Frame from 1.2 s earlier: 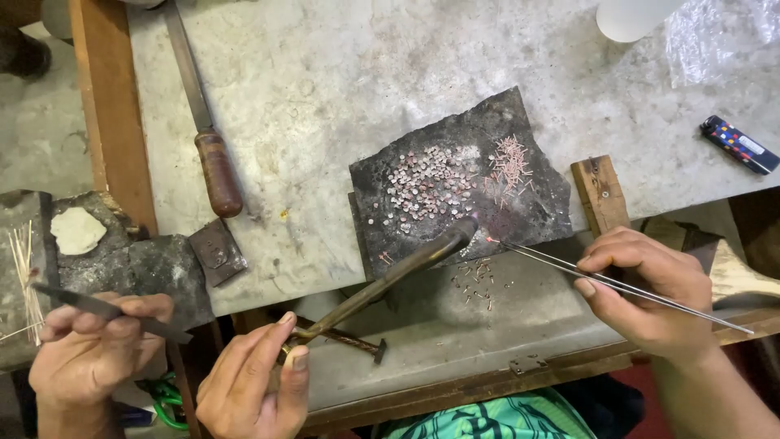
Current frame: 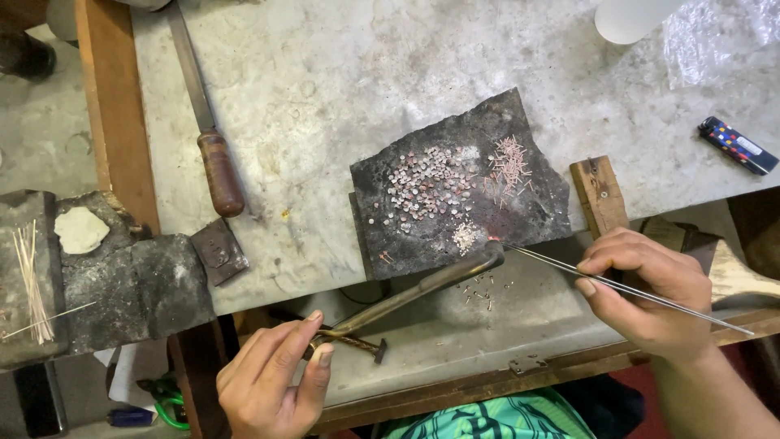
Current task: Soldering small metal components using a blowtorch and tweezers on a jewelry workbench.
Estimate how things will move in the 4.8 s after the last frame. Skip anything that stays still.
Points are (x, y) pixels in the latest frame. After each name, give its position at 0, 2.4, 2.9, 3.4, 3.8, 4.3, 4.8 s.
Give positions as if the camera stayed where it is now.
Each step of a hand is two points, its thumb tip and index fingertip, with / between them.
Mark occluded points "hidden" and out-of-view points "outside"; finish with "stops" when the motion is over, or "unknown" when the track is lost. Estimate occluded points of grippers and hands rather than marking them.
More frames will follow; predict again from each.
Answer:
brass blowtorch: (402, 299) (353, 243) (355, 239) (352, 238) (351, 238) (315, 222) (306, 207)
long steel tweezers: (631, 290) (634, 289) (627, 294) (633, 304) (628, 330) (632, 291) (596, 224)
tiny soldered metal stud: (494, 239) (494, 239) (497, 241) (514, 247) (495, 272) hidden hidden
left hand: (328, 346)/(320, 318) (359, 315)/(375, 308) (330, 311)/(333, 295) (290, 303)/(281, 284) (291, 306)/(280, 282) (257, 300)/(247, 278) (255, 282)/(245, 262)
right hand: (573, 283)/(583, 270) (583, 282)/(589, 269) (579, 285)/(587, 273) (576, 288)/(586, 277) (579, 317)/(586, 306) (573, 278)/(581, 269) (547, 225)/(549, 211)

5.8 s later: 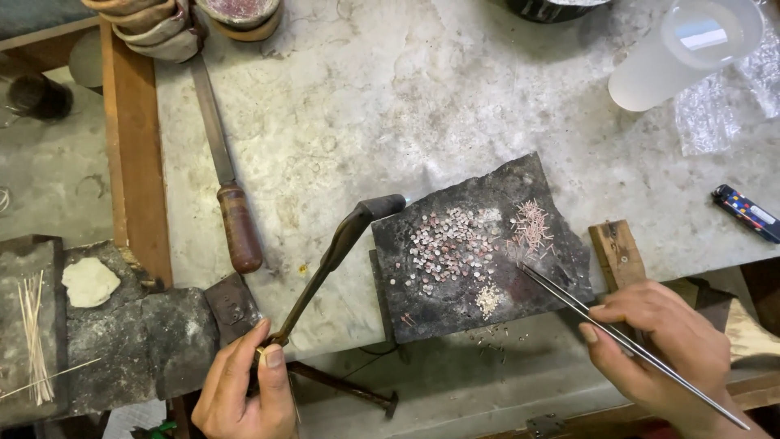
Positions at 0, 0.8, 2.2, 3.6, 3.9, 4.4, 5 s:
brass blowtorch: (323, 273) (340, 283) (413, 329) (404, 321) (401, 313) (406, 318) (411, 329)
long steel tweezers: (631, 345) (649, 353) (653, 354) (677, 362) (653, 429) (697, 413) (692, 383)
tiny copper pin: (518, 262) (514, 284) hidden (514, 285) stops
left hand: (274, 345)/(267, 325) (284, 349)/(277, 329) (343, 367)/(337, 339) (336, 368)/(327, 343) (330, 369)/(320, 342) (332, 373)/(325, 347) (341, 378)/(334, 348)
right hand: (583, 327)/(597, 313) (594, 338)/(602, 326) (590, 332)/(597, 324) (652, 354)/(665, 347) (611, 414)/(617, 410) (668, 404)/(674, 398) (666, 365)/(676, 355)

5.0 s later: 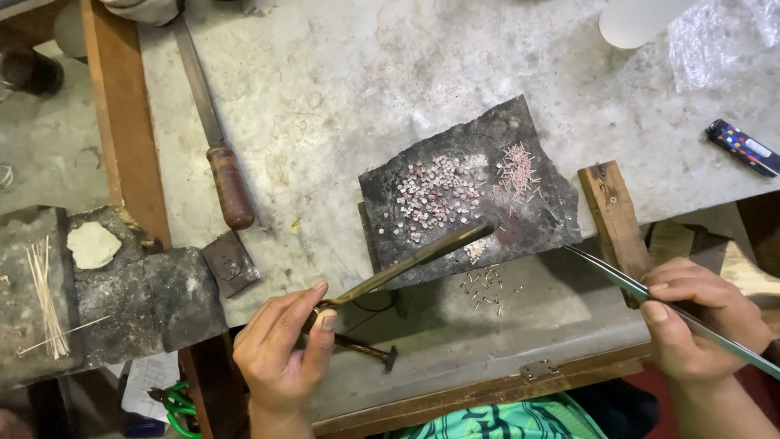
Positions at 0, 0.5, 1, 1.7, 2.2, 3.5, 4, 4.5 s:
brass blowtorch: (397, 270) (402, 271) (405, 271) (389, 261) (293, 230) (303, 230) stops
long steel tweezers: (678, 313) (668, 307) (664, 305) (662, 302) (607, 237) (563, 249) (570, 290) (516, 359)
left hand: (330, 316)/(322, 289) (335, 313)/(328, 289) (339, 311)/(331, 288) (321, 307)/(314, 286) (250, 301)/(245, 282) stops
right hand: (652, 298)/(663, 288) (639, 288)/(647, 280) (638, 289)/(646, 280) (626, 292)/(641, 277) (557, 233)/(563, 221) (511, 246)/(512, 230) (515, 286)/(508, 272) (494, 366)/(490, 355)

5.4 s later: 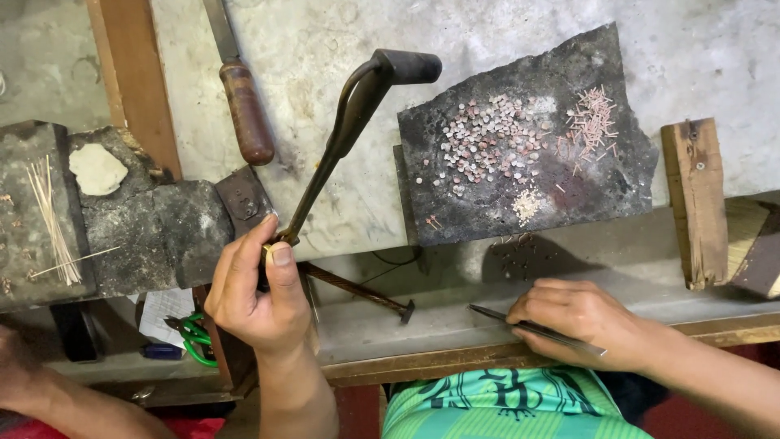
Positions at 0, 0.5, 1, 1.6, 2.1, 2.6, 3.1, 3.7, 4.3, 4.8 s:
brass blowtorch: (330, 159) (337, 159) (340, 162) (338, 167) (335, 161) (334, 163) (333, 163) (340, 162) (440, 225) (454, 221)
long steel tweezers: (537, 330) (609, 348) (663, 216) (615, 237) (582, 211) (587, 198) (588, 207) (686, 202) (769, 279) (718, 301)
tiny metal disc: hidden hidden hidden hidden hidden hidden hidden (533, 169) (581, 204) (583, 206)
left hand: (278, 249)/(271, 222) (281, 248)/(272, 222) (283, 245)/(272, 220) (282, 245)/(271, 221) (278, 243)/(270, 220) (278, 244)/(269, 220) (278, 244)/(267, 220) (279, 246)/(271, 223) (349, 268)/(346, 240) (366, 262)/(360, 235)
right hand: (515, 332)/(513, 321) (568, 338)/(557, 329) (589, 207)/(598, 183) (555, 230)/(558, 209) (530, 208)/(528, 184) (535, 196)/(533, 169) (517, 205)/(520, 181) (639, 220)/(629, 187) (699, 269)/(707, 245) (663, 279)/(680, 262)

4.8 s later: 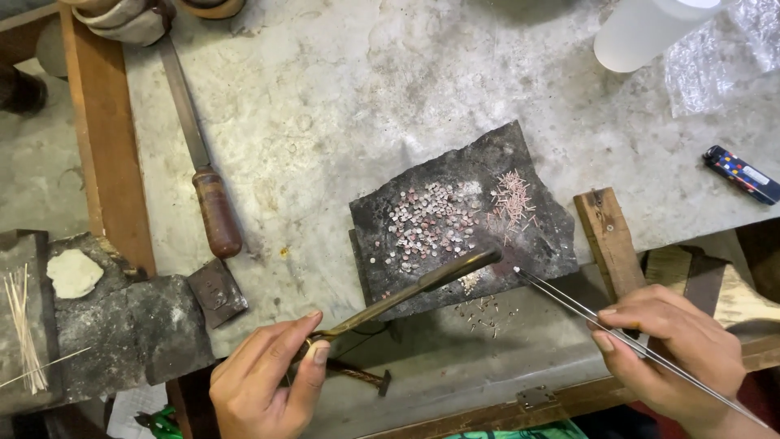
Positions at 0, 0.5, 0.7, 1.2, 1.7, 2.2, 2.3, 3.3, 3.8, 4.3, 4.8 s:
brass blowtorch: (402, 295) (391, 289) (388, 288) (387, 291) (391, 293) (397, 300) (397, 300) (400, 300) (400, 300) (404, 300) (375, 288)
long steel tweezers: (641, 349) (617, 326) (612, 325) (611, 325) (613, 325) (632, 334) (636, 333) (639, 325) (640, 326) (640, 326) (632, 324)
tiny metal disc: (517, 270) (495, 254) (493, 253) (492, 254) (493, 254) hidden hidden (498, 249) (498, 249) (498, 249) (492, 252)
left hand: (322, 342)/(317, 317) (315, 339)/(309, 315) (314, 339)/(308, 314) (313, 339)/(307, 315) (315, 342)/(310, 316) (321, 342)/(315, 316) (320, 342)/(316, 316) (324, 342)/(319, 318) (323, 343)/(318, 317) (327, 344)/(322, 318) (299, 347)/(291, 319)
right hand: (595, 331)/(605, 315) (572, 310)/(582, 296) (568, 309)/(577, 297) (565, 308)/(575, 295) (566, 308)/(578, 294) (577, 312)/(588, 301) (580, 311)/(593, 302) (594, 311)/(605, 299) (601, 313)/(609, 301) (602, 312)/(610, 300) (590, 310)/(599, 298)

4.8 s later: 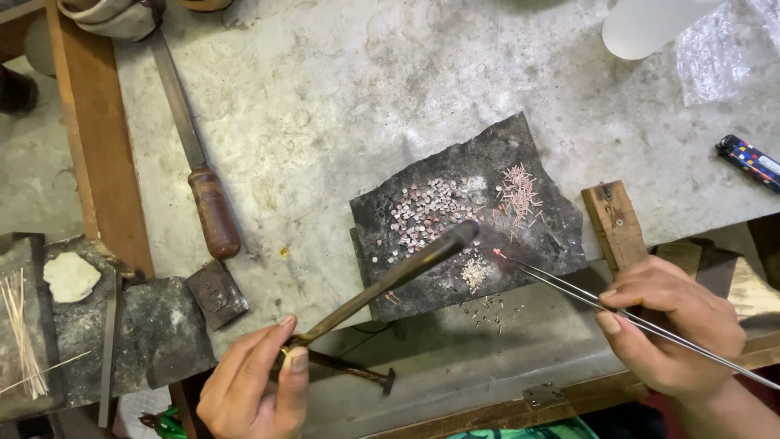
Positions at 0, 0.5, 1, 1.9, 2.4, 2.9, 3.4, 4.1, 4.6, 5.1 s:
brass blowtorch: (378, 290) (292, 260) (288, 251) (300, 253) (300, 249) (129, 282) outside outside (149, 282) (297, 244)
long steel tweezers: (643, 324) (639, 328) (634, 326) (633, 326) (589, 378) (402, 408) (246, 399) outside (631, 333) (624, 319)
tiny metal disc: (497, 251) (498, 252) (498, 252) (500, 250) (467, 307) (304, 348) (179, 347) hidden hidden hidden
left hand: (301, 352)/(292, 323) (248, 345)/(243, 324) (251, 329)/(246, 312) (259, 329)/(251, 313) (261, 329)/(252, 311) (146, 395)/(144, 371) outside outside (144, 435)/(138, 394) (245, 359)/(233, 333)
right hand: (599, 310)/(609, 298) (588, 308)/(595, 300) (587, 309)/(595, 300) (585, 306)/(595, 298) (536, 356)/(538, 344) (373, 409)/(375, 397) (225, 410)/(224, 395) outside/(341, 434) (606, 331)/(610, 311) (594, 312)/(606, 299)

